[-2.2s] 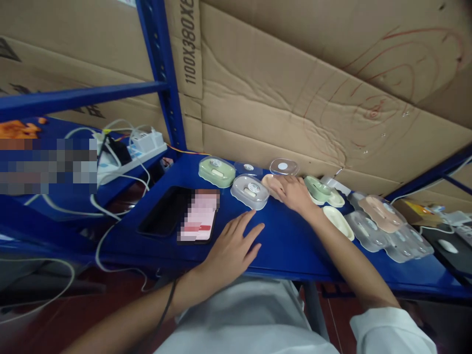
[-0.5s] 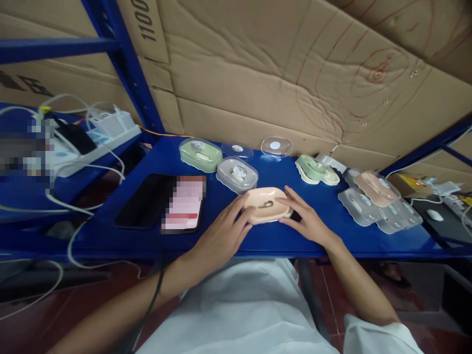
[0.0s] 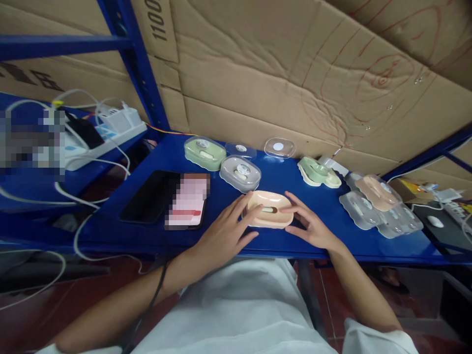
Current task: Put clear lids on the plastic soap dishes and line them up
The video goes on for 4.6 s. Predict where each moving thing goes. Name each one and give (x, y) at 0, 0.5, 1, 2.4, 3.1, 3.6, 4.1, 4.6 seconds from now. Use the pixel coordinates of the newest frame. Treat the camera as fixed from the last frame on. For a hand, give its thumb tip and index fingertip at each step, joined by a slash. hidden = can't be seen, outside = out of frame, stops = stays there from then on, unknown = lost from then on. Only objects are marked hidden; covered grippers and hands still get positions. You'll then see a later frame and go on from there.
peach soap dish tray: (269, 208) (267, 209) (267, 211) (267, 215) (258, 206) (261, 209) (261, 212) (257, 209)
cream soap dish base: (270, 224) (268, 226) (267, 228) (268, 233) (259, 222) (262, 224) hidden hidden
clear lid with sticker: (240, 150) (240, 150) (246, 153) (264, 166) (264, 166) (274, 174) (260, 204) (256, 205)
left hand: (255, 230)/(263, 208) (254, 228)/(256, 216) (255, 229)/(256, 219) (256, 232)/(258, 221) (248, 224)/(255, 213) (248, 224)/(254, 210) (247, 222)/(248, 193) (247, 223)/(250, 193)
right hand: (286, 227)/(281, 210) (283, 185)/(272, 176) (249, 165)/(245, 155) (273, 198)/(266, 187) (266, 232)/(253, 206) (271, 189)/(273, 168) (269, 226)/(257, 203) (261, 227)/(249, 204)

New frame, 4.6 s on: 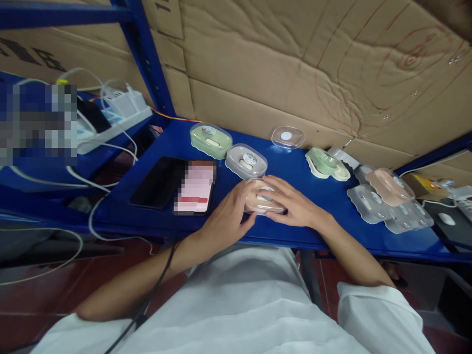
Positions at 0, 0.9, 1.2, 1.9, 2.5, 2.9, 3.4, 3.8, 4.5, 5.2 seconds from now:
peach soap dish tray: (263, 199) (256, 186) (262, 188) (262, 188) (263, 160) stops
clear lid with sticker: (263, 194) (259, 180) (265, 182) (263, 183) (265, 154) stops
grey lidded soap dish: (246, 162) (250, 156) (255, 138) stops
green soap dish tray: (321, 160) (321, 160) (321, 160) (321, 160) (321, 160) (319, 164) (315, 163) (311, 161) (308, 161) (305, 160)
cream soap dish base: (318, 172) (318, 172) (318, 172) (318, 172) (315, 176) (314, 178) (315, 179) (308, 173) (263, 208) (268, 205)
clear lid with sticker: hidden hidden hidden hidden hidden hidden (323, 151) (323, 151) (317, 156) (311, 151)
left hand: (253, 212)/(258, 181) (249, 210)/(259, 186) (251, 211)/(258, 185) (252, 211)/(259, 184) (252, 212)/(259, 190) (253, 215)/(261, 198) (254, 216)/(260, 203) (254, 217)/(260, 205) (262, 232)/(264, 225) (255, 218)/(263, 216)
right hand: (267, 216)/(256, 193) (259, 205)/(253, 178) (267, 208)/(258, 181) (269, 206)/(262, 179) (293, 164)/(297, 145) (316, 166)/(320, 153) (334, 155)/(342, 157) (307, 177)/(306, 169) (310, 171)/(311, 162) (308, 169)/(307, 164)

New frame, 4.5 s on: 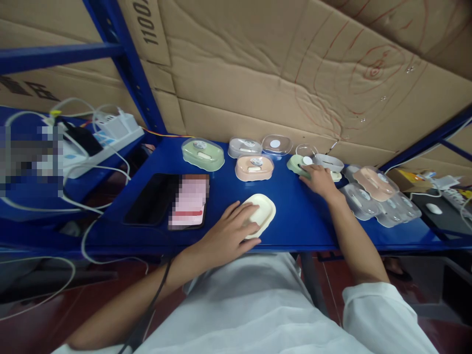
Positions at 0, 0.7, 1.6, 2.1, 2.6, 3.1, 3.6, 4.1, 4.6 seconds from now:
green soap dish tray: (299, 165) (295, 164) (257, 203) (262, 201) (261, 202) (260, 202) (260, 206) (256, 203) (258, 202)
clear lid with sticker: (306, 159) (300, 156) (290, 173) (290, 173) (289, 177) (291, 171) (262, 198) stops
left hand: (258, 239)/(260, 231) (250, 225)/(258, 222) (252, 222)/(254, 211) (249, 217)/(255, 206) (250, 220)/(253, 209) (250, 220)/(254, 198) stops
right hand: (301, 175)/(301, 166) (298, 172)/(297, 168) (274, 200)/(265, 188) (270, 204)/(258, 195) (277, 185)/(273, 176) (309, 158)/(304, 164) (270, 194)/(260, 184) (261, 223)/(250, 194) (261, 222)/(258, 182)

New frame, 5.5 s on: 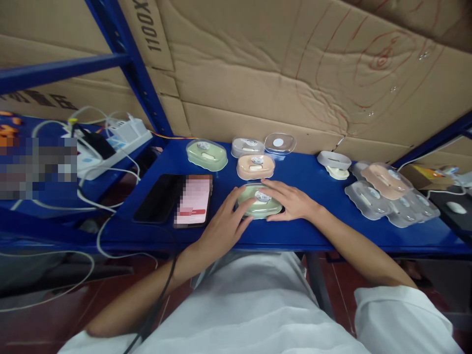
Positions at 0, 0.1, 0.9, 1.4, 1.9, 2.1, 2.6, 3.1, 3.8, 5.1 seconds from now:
green soap dish tray: (259, 203) (259, 203) (258, 199) (245, 146) (231, 146) stops
clear lid with sticker: (260, 197) (261, 198) (259, 194) (247, 139) (232, 139) stops
clear lid with sticker: (280, 143) (280, 143) (280, 143) (280, 143) (280, 143) (280, 143) (292, 179) (276, 202) (275, 203) (244, 202)
cream soap dish base: (338, 173) (338, 173) (338, 173) (338, 173) (338, 173) (338, 173) (338, 173) (336, 170) (295, 186) (276, 206)
left hand: (250, 217)/(257, 201) (250, 216)/(256, 199) (246, 213)/(253, 198) (249, 218)/(252, 195) (253, 225)/(260, 211) (253, 224)/(259, 212) (255, 228)/(264, 214) (255, 230)/(269, 210) (256, 231)/(272, 217) (249, 215)/(251, 199)
right hand: (267, 221)/(257, 191) (268, 221)/(258, 189) (265, 219)/(256, 188) (248, 162)/(247, 135) (258, 138)/(257, 119) (285, 149)/(284, 132) (295, 192)/(285, 186) (323, 172)/(325, 168) (300, 181)/(295, 175) (281, 228)/(269, 203)

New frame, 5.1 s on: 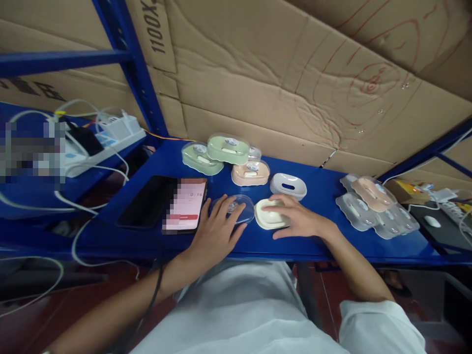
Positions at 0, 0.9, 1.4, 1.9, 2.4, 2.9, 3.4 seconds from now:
clear lid with sticker: (238, 208) (231, 206) (231, 206) (245, 200) (248, 198) (248, 198) (285, 186)
grey soap dish tray: (288, 186) (281, 186) (276, 199) (258, 200) (247, 204) (248, 204) (284, 191)
left hand: (243, 222)/(245, 206) (240, 222)/(248, 207) (237, 220)/(246, 205) (240, 216)/(244, 195) (243, 218)/(248, 196) (238, 217)/(244, 199) (245, 227)/(250, 202)
right hand: (274, 236)/(264, 210) (290, 194)/(288, 192) (272, 215)/(267, 202) (267, 224)/(256, 210) (263, 217)/(258, 195) (267, 215)/(257, 195) (293, 205)/(294, 187)

